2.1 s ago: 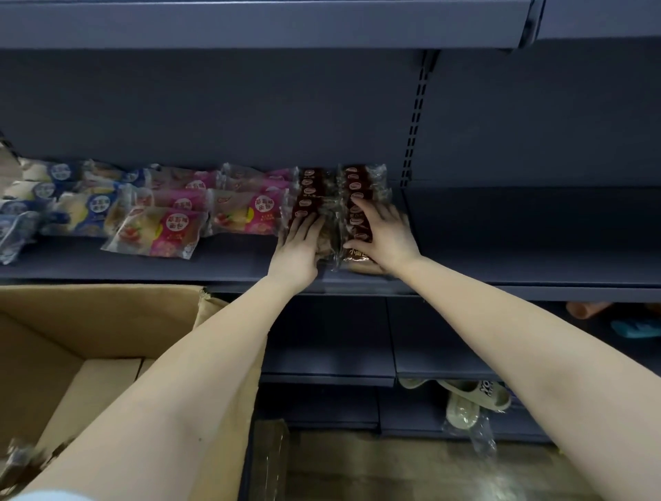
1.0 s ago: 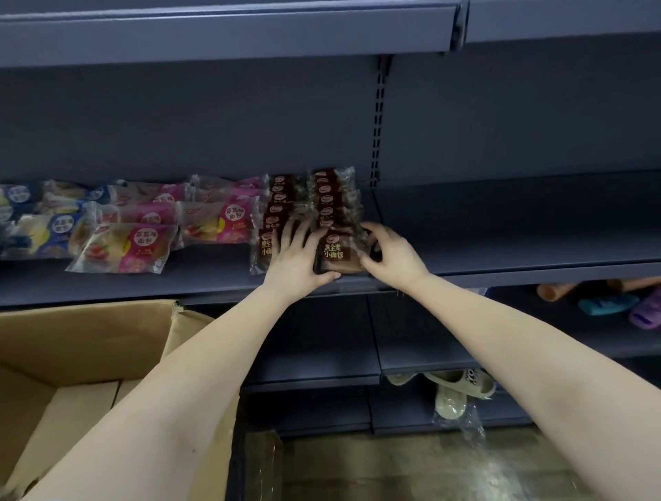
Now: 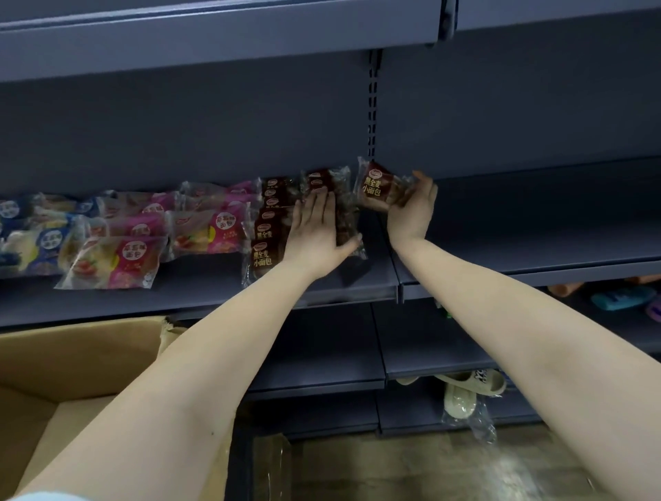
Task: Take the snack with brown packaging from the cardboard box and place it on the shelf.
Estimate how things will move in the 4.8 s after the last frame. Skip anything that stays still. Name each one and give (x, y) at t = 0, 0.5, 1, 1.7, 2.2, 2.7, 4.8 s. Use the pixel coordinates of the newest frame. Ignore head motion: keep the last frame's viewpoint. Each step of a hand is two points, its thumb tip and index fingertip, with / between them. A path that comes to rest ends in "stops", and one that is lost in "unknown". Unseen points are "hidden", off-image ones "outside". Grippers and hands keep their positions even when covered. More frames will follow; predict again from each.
brown wrapped bread snack: (381, 187) (390, 195) (370, 189) (367, 183) stops
left hand: (359, 231)/(328, 188) (368, 227)/(337, 193) (367, 228)/(337, 195) (367, 229)/(337, 197) (305, 213)/(281, 186) (68, 301)/(34, 286) outside
right hand: (403, 205)/(414, 175) (411, 203)/(413, 181) (392, 191)/(393, 171) (392, 178)/(390, 172) (345, 165)/(334, 154) (102, 238)/(80, 237) (136, 456)/(136, 446)

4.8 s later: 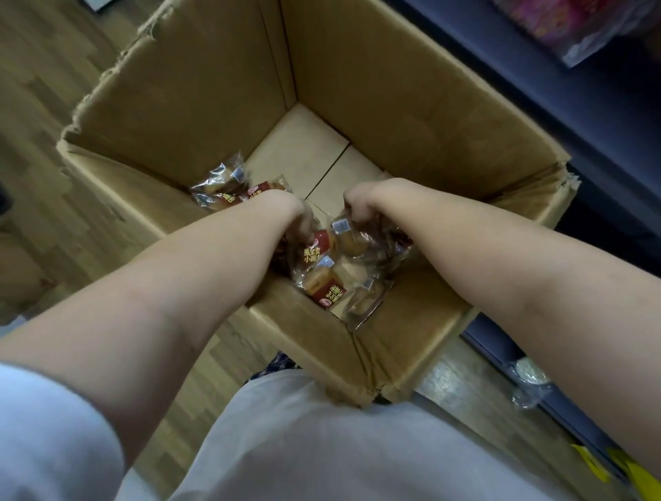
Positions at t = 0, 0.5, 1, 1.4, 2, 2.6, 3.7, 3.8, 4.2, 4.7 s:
brown wrapped bread snack: (315, 248) (311, 202) (297, 52) (341, 22) outside outside outside stops
brown wrapped bread snack: (356, 238) (347, 189) (341, 34) outside outside outside outside outside outside outside
left hand: (309, 239)/(297, 237) (285, 184)/(291, 183) outside outside outside outside outside outside outside outside
right hand: (355, 225)/(352, 212) (350, 166)/(340, 144) (363, 17)/outside outside outside outside outside outside outside outside

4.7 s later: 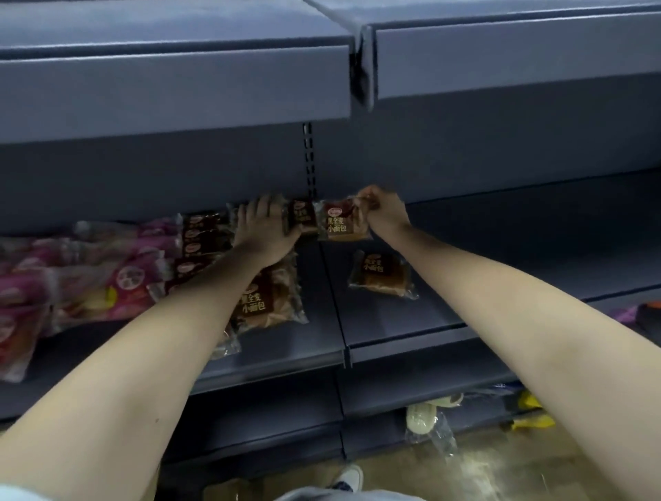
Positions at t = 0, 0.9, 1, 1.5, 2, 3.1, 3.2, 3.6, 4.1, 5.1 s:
brown wrapped bread snack: (382, 274) (382, 274) (382, 274) (382, 274) (373, 272) (337, 246) (328, 245) (320, 240) (318, 243) (321, 252)
brown wrapped bread snack: (343, 220) (310, 229) (310, 229) (312, 223) stops
left hand: (299, 222)/(277, 191) (289, 231)/(266, 208) (289, 231)/(266, 208) (367, 254)/(364, 234) (381, 277)/(375, 237) (294, 260)/(262, 231) (294, 260)/(262, 230) (293, 260)/(260, 231) (292, 261)/(260, 231) (263, 236)/(235, 215)
right hand: (360, 199)/(355, 200) (323, 211)/(329, 201) (321, 212)/(330, 200) (381, 210)/(380, 204) (384, 259)/(383, 248) (357, 215)/(353, 220) (347, 213)/(346, 216) (318, 215)/(330, 224) (339, 227)/(345, 227) (323, 224)/(323, 205)

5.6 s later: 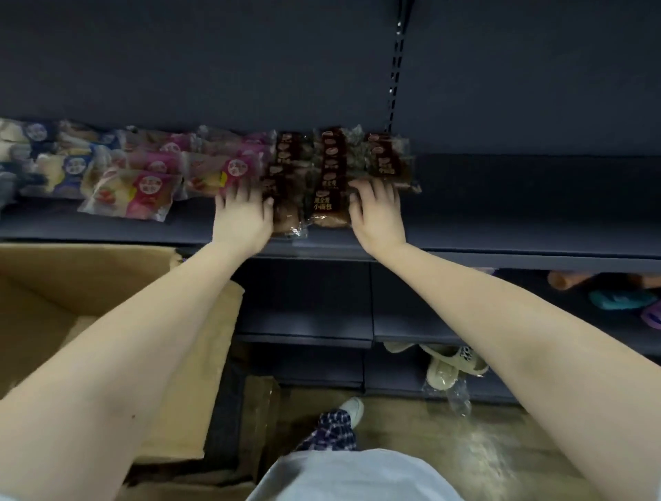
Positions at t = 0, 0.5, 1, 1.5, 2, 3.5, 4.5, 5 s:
brown wrapped bread snack: hidden hidden hidden (62, 406) (62, 406) (56, 368) (21, 247) (94, 235)
brown wrapped bread snack: hidden hidden hidden (94, 416) (94, 416) (85, 351) (66, 230) (142, 223)
left hand: (268, 200)/(258, 184) (149, 251)/(122, 234) outside (24, 357)/(15, 337) (36, 374)/(53, 349) (43, 358)/(50, 353) outside/(6, 233) (67, 210)/(80, 217)
right hand: (356, 196)/(354, 190) (222, 214)/(215, 197) (26, 290)/(9, 269) (27, 315)/(17, 295) (62, 361)/(72, 331) (84, 337)/(101, 330) (77, 200)/(93, 205) (157, 191)/(165, 198)

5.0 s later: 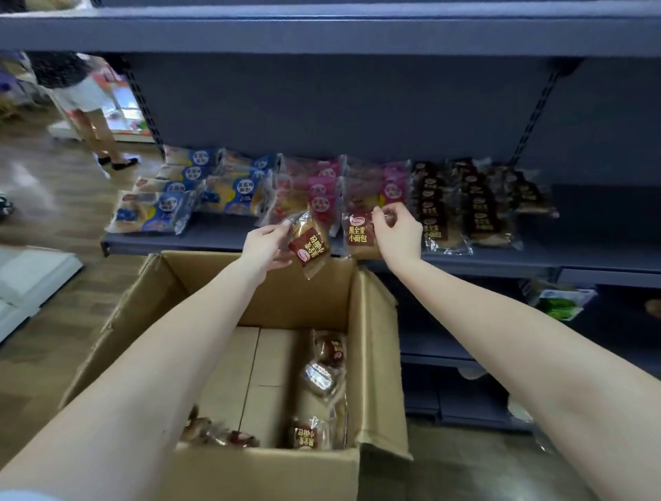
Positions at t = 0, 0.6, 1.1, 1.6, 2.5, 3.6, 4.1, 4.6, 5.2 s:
brown wrapped bread snack: (309, 243) (453, 223) (565, 219) (626, 240) (642, 224) stops
brown wrapped bread snack: (364, 233) (518, 219) (635, 217) outside outside (563, 183) (574, 194) (564, 200) (558, 197)
left hand: (288, 221)/(287, 228) (428, 195)/(419, 202) (548, 187)/(526, 193) (605, 210)/(584, 213) (594, 203)/(605, 201) (511, 173)/(514, 171) (520, 184)/(516, 186) (521, 211)/(497, 181) (520, 209)/(494, 182)
right hand: (375, 206)/(375, 213) (526, 196)/(522, 199) (640, 194)/(634, 200) outside outside (572, 190)/(560, 178) (594, 195)/(577, 186) (563, 194)/(567, 184) (520, 210)/(540, 188)

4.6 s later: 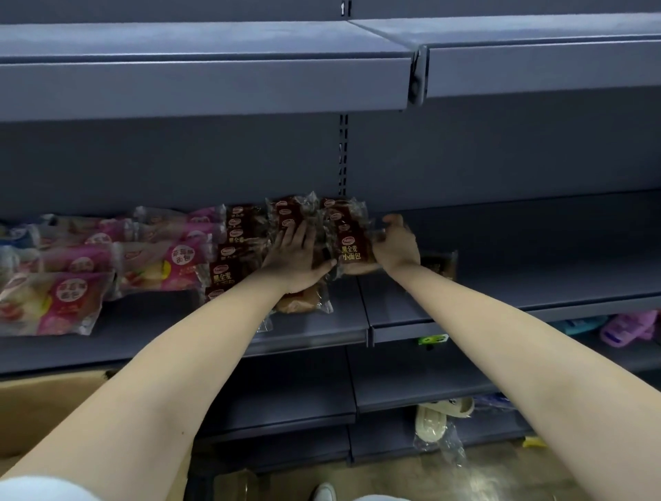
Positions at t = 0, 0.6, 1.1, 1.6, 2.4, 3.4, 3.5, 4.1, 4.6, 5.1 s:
brown wrapped bread snack: (440, 267) (440, 267) (440, 267) (440, 267) (475, 273) (393, 256) (378, 256) (351, 271) (352, 261) (354, 276)
left hand: (333, 259)/(311, 223) (332, 258)/(309, 225) (333, 259)/(308, 224) (406, 249)/(398, 211) (457, 301)/(481, 230) (369, 268)/(362, 250) (348, 262)/(342, 245) (342, 285)/(316, 244) (342, 288)/(331, 246) (314, 292)/(280, 248)
right hand: (377, 233)/(383, 219) (338, 255)/(359, 226) (335, 254)/(356, 227) (437, 232)/(448, 213) (485, 267)/(485, 247) (427, 253)/(425, 228) (413, 254)/(410, 230) (361, 257)/(363, 236) (339, 255)/(366, 234) (329, 262)/(339, 233)

